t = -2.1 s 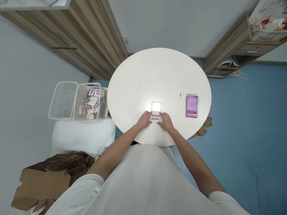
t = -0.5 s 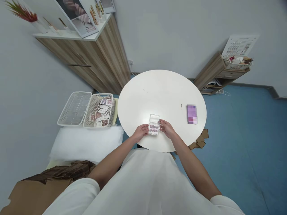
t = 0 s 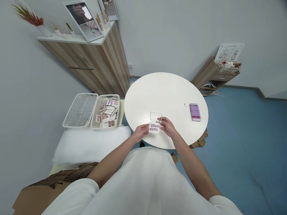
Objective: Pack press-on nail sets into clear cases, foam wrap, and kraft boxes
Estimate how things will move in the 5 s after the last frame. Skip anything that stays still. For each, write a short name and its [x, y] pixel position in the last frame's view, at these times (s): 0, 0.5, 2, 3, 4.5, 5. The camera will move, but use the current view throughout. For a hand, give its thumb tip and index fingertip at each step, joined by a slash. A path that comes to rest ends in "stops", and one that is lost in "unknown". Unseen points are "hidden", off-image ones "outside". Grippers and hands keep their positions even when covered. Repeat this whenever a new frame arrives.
clear case with purple press-on nails: [155, 127] [154, 127] [142, 120] [132, 112] stops
left hand: [150, 128]/[150, 126] [150, 128]/[150, 125] [141, 126]/[137, 120] [131, 118]/[129, 112] [95, 143]/[97, 146] [96, 147]/[96, 149]
right hand: [161, 122]/[161, 120] [160, 127]/[160, 123] [145, 123]/[146, 117] [135, 116]/[136, 111] [105, 147]/[101, 139] [95, 151]/[92, 143]

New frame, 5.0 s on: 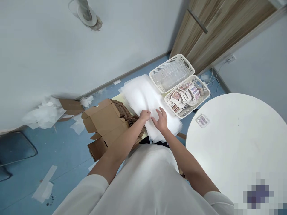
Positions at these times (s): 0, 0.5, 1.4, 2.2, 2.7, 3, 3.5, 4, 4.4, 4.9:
clear case with purple press-on nails: [203, 121] [203, 121] [203, 121] [203, 121] [203, 121] [203, 121] [203, 121] [203, 121] [204, 123] [220, 161]
white foam wrap sheet: [150, 107] [150, 108] [149, 108] [215, 148] [217, 156] [217, 156] [220, 156] stops
right hand: [152, 118]/[155, 110] [152, 116]/[150, 115] [162, 111]/[157, 107] [231, 171]/[233, 164] [223, 177]/[228, 171] [216, 173]/[220, 167] [219, 175]/[226, 170] [210, 135]/[209, 130] [205, 134]/[207, 127] [217, 175]/[221, 166]

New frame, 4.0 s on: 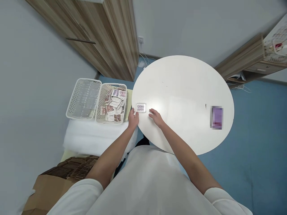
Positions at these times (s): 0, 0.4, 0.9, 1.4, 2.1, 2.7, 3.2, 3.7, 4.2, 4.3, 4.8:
clear case with purple press-on nails: [141, 108] [143, 108] [175, 124] [180, 131] [177, 132] [179, 137] [180, 139] [178, 130] stops
white foam wrap sheet: [173, 122] [173, 122] [173, 122] [173, 122] [180, 118] [180, 123] [179, 124] [177, 120] [176, 122] stops
left hand: [137, 113]/[134, 108] [140, 113]/[140, 109] [168, 128]/[171, 125] [175, 136]/[177, 132] [174, 142]/[178, 132] [173, 140]/[178, 137] [176, 140]/[178, 137] [172, 127]/[173, 126] [171, 127]/[174, 125] [172, 128]/[176, 127] [175, 137]/[177, 130]
right hand: [150, 115]/[150, 110] [147, 117]/[147, 110] [180, 136]/[178, 126] [186, 142]/[183, 134] [180, 139]/[178, 133] [180, 146]/[180, 136] [188, 143]/[183, 138] [185, 128]/[182, 128] [185, 128]/[181, 127] [185, 129]/[180, 130] [179, 138]/[179, 131]

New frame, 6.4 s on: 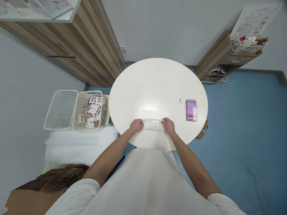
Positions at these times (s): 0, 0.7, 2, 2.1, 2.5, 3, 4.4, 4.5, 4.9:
clear case with purple press-on nails: [154, 125] [156, 125] [149, 126] [148, 127] [148, 127] [152, 128] [149, 137] [149, 137] [150, 128]
white foam wrap sheet: [152, 122] [154, 122] [147, 123] [147, 124] [149, 123] [152, 123] [150, 133] [150, 133] [150, 128]
left hand: [142, 125]/[141, 126] [151, 133]/[155, 125] [144, 130]/[135, 125] [142, 128]/[134, 125] [142, 129]/[143, 127] [151, 136]/[154, 132] [145, 141]/[149, 137] [146, 139]/[149, 136] [148, 132]/[145, 126]

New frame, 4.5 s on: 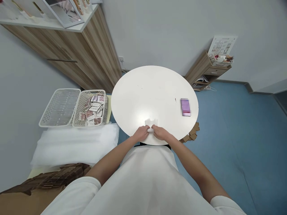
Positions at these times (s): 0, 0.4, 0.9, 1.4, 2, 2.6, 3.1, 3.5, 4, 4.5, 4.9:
clear case with purple press-on nails: [151, 130] [151, 123] [151, 122] [151, 121] [128, 113] [119, 105] stops
white foam wrap sheet: [151, 127] [151, 123] [151, 122] [151, 121] [128, 113] [119, 105] stops
kraft cardboard box blank: [29, 201] [29, 201] [29, 201] [29, 201] [29, 201] [29, 201] [29, 201] [29, 201] [29, 201] outside outside
left hand: [148, 132]/[150, 129] [149, 126]/[146, 121] [149, 126]/[149, 122] [147, 126]/[143, 124] [125, 118]/[124, 116] [116, 110]/[115, 107] [117, 115]/[111, 112] [122, 137]/[121, 132] [64, 201]/[61, 193] outside outside
right hand: [155, 132]/[152, 130] [154, 123]/[151, 118] [154, 128]/[152, 124] [156, 129]/[155, 124] [131, 121]/[132, 115] [122, 115]/[123, 107] [126, 122]/[127, 112] [131, 142]/[126, 141] [87, 179]/[78, 183] [62, 198]/[56, 192] [43, 193]/[47, 182]

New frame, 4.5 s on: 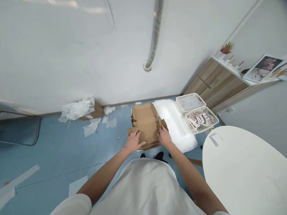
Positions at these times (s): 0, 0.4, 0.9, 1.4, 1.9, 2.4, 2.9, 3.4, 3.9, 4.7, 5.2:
kraft cardboard box blank: [146, 124] [148, 123] [148, 123] [153, 122] [183, 133] [246, 181] [250, 201] [252, 195] [252, 193] [248, 188] [241, 186]
left hand: [145, 142]/[141, 132] [149, 142]/[146, 133] [144, 138]/[144, 141] [151, 145]/[154, 144] [167, 141]/[158, 125] [215, 171]/[215, 166] [225, 181]/[226, 178] [228, 174]/[228, 168] [222, 188]/[232, 191] [230, 190]/[248, 184] [221, 183]/[241, 183]
right hand: [158, 134]/[158, 128] [167, 126]/[166, 123] [151, 143]/[151, 141] [171, 130]/[174, 124] [209, 147]/[206, 139] outside/[273, 213] outside outside outside [267, 211]/[259, 204] [233, 208]/[250, 199]

